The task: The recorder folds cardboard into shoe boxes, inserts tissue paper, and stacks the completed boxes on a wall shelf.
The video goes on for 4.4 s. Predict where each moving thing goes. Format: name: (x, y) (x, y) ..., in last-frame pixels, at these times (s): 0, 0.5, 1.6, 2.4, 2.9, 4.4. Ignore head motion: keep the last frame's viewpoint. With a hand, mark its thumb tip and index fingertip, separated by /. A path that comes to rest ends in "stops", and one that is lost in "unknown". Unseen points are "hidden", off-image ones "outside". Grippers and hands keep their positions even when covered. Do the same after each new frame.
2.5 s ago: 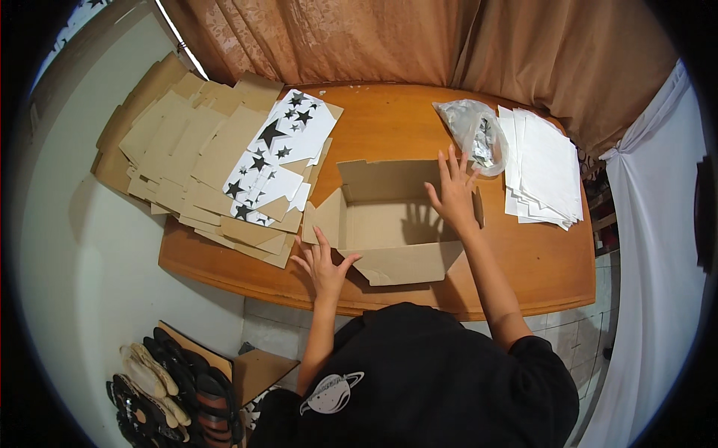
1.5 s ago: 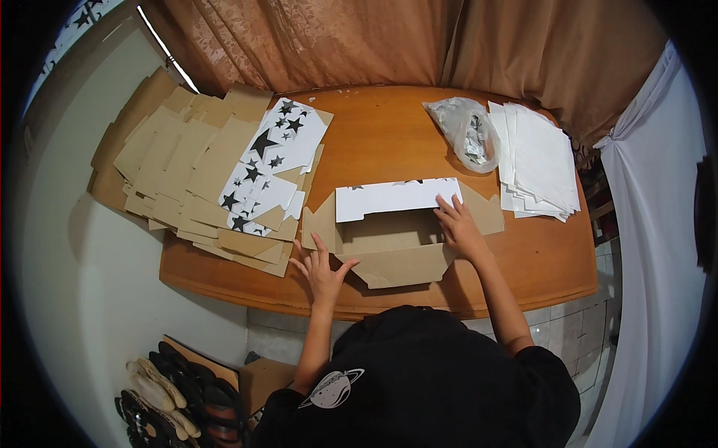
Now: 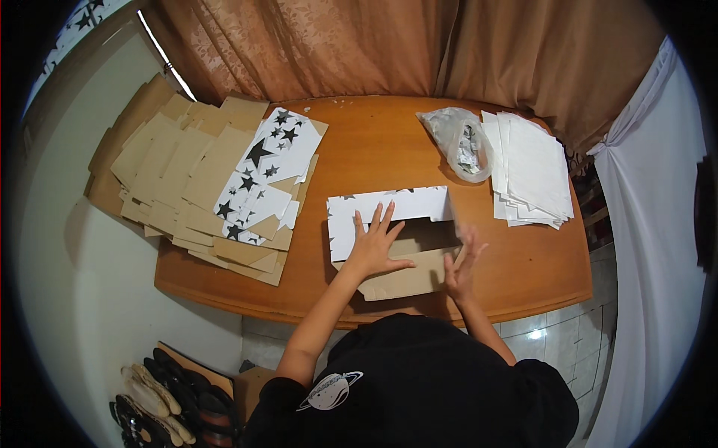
star-patterned cardboard shoe box: (393, 237) (393, 233) (393, 227) (392, 226) (393, 226) (467, 180)
left hand: (413, 267)/(400, 226) (412, 268)/(400, 223) (349, 249)/(328, 233) (350, 250)/(332, 232) (386, 238)/(378, 215) (490, 223)/(467, 184)
right hand: (445, 258)/(470, 232) (414, 261)/(424, 234) (442, 237)/(459, 214) (446, 237)/(456, 217) (387, 242)/(387, 218) (464, 249)/(516, 206)

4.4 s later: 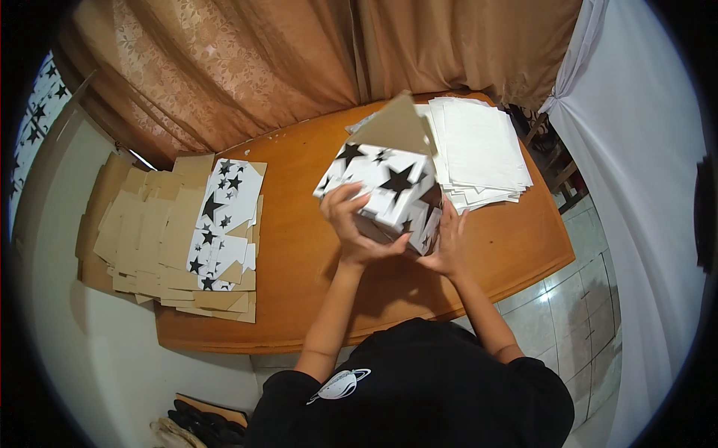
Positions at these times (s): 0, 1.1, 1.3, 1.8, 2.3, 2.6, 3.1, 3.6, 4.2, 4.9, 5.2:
star-patterned cardboard shoe box: (384, 190) (401, 253) stops
white tissue paper sheet: (480, 143) (480, 143) (480, 143) (479, 148) (481, 147) (444, 159) (378, 202) (397, 232) (396, 239) (391, 242) (390, 247)
left hand: (407, 231)/(368, 201) (443, 216)/(433, 194) (463, 212)/(458, 192) (440, 185)/(442, 183) (451, 173)/(450, 171) (439, 179)/(439, 178) (355, 277)/(351, 276) (398, 307)/(383, 291) (408, 268)/(398, 238) (397, 305)/(402, 274) (397, 311)/(405, 275)
right hand: (405, 255)/(445, 200) (463, 219)/(461, 207) (477, 211)/(476, 201) (475, 207)/(473, 198) (485, 199)/(485, 187) (478, 202)/(474, 189) (431, 252)/(418, 250) (456, 277)/(441, 278) (452, 281)/(440, 278) (433, 266)/(417, 244) (430, 290)/(405, 276)

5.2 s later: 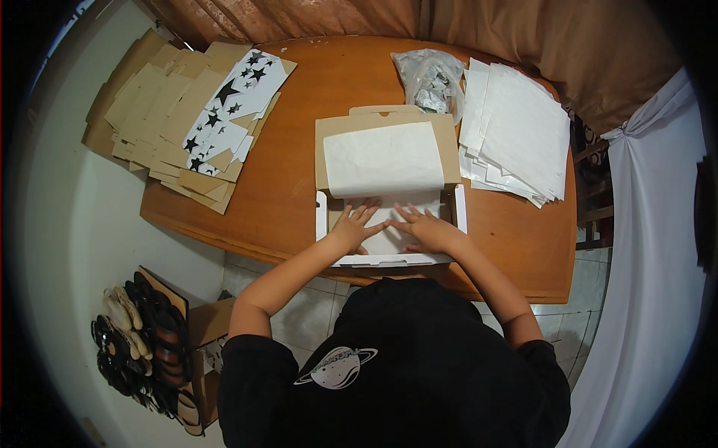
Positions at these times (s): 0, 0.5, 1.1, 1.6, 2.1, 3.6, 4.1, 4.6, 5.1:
star-patterned cardboard shoe box: (389, 196) (389, 196) (389, 196) (389, 196) (389, 196) (389, 196) (388, 210) (388, 214) (386, 205)
white tissue paper sheet: (385, 188) (392, 189) (389, 210) (389, 210) (389, 210) (389, 210) (389, 210) hidden hidden
left hand: (364, 257)/(389, 224) (376, 258)/(392, 217) (437, 131)/(428, 123) (430, 137)/(425, 132) (368, 125)/(360, 109) (320, 199)/(314, 181) (274, 177)/(321, 183) (343, 247)/(333, 211) (358, 243)/(336, 216)
right hand: (404, 251)/(385, 224) (413, 242)/(402, 215) (445, 107)/(442, 99) (435, 107)/(434, 104) (442, 177)/(440, 149) (459, 210)/(445, 196) (483, 164)/(445, 166) (435, 242)/(435, 210) (428, 242)/(428, 217)

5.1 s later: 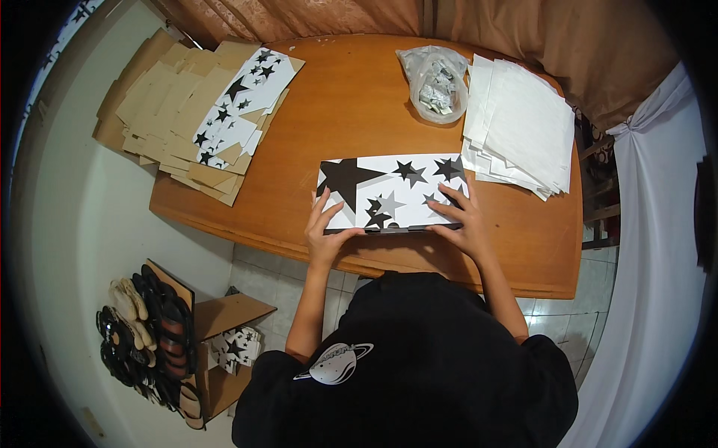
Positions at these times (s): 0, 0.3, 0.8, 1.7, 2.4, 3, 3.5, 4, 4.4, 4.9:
star-patterned cardboard shoe box: (392, 195) (390, 193) (391, 193) (393, 192) (396, 189) (395, 190) (306, 241) (222, 326) (164, 365) (110, 426)
left hand: (363, 231)/(341, 205) (364, 231)/(343, 205) (381, 239)/(377, 227) (383, 232)/(383, 223) (410, 206)/(398, 156) (444, 238)/(472, 162) (352, 308)/(333, 198) (264, 366)/(199, 297) (204, 392)/(164, 367) (153, 445)/outside
right hand: (433, 231)/(432, 206) (431, 231)/(430, 205) (411, 235)/(409, 215) (402, 231)/(399, 218) (464, 160)/(470, 142) (471, 230)/(471, 197) (394, 201)/(348, 188) (269, 262)/(216, 287) (187, 312)/(154, 336) (124, 380)/(95, 402)

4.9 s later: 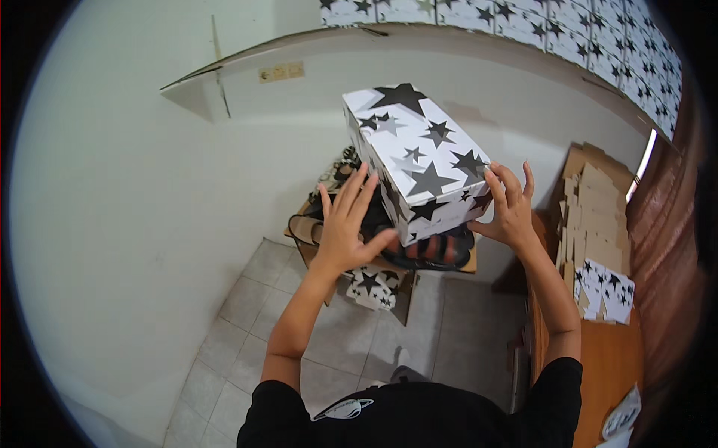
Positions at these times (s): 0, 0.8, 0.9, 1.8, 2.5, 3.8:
star-patterned cardboard shoe box: (417, 159) (297, 33) (292, 31) (296, 17) (301, 18) hidden
left hand: (396, 234)/(374, 176) (288, 84)/(260, 67) (283, 77)/(256, 62) (285, 35)/(280, 28) (286, 28)/(288, 42) (510, 209)/(516, 189)
right hand: (475, 220)/(486, 173) (340, 65)/(318, 39) (334, 57)/(308, 34) (318, 38)/(317, 22) (314, 26)/(331, 25) (516, 233)/(528, 215)

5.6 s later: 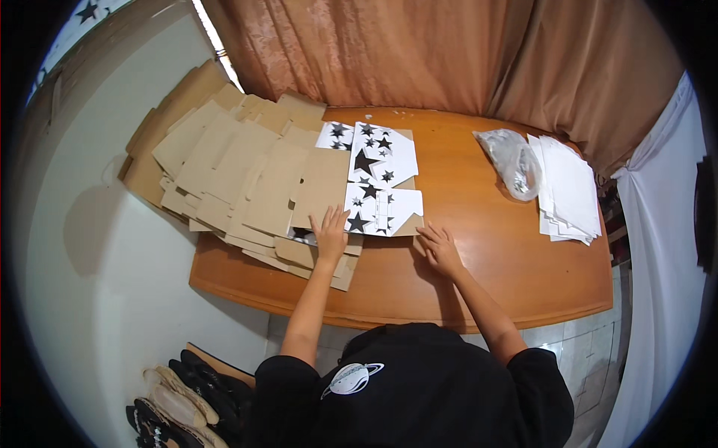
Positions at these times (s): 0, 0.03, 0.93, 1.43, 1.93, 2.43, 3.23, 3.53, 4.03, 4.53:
star-patterned cardboard shoe box: (361, 183) (365, 182) (442, 235) (436, 230) (440, 229) (464, 228) (476, 240) (481, 240) (477, 238) (471, 238)
left hand: (348, 231)/(349, 215) (351, 231)/(352, 215) (431, 252)/(419, 234) unknown
right hand: (425, 250)/(416, 238) (433, 250)/(424, 239) (446, 275)/(473, 243) (439, 259)/(440, 240) (459, 256)/(457, 235) (493, 255)/(495, 243) (504, 240)/(505, 232) (511, 240)/(521, 230) (515, 246)/(524, 217) (508, 242)/(518, 222)

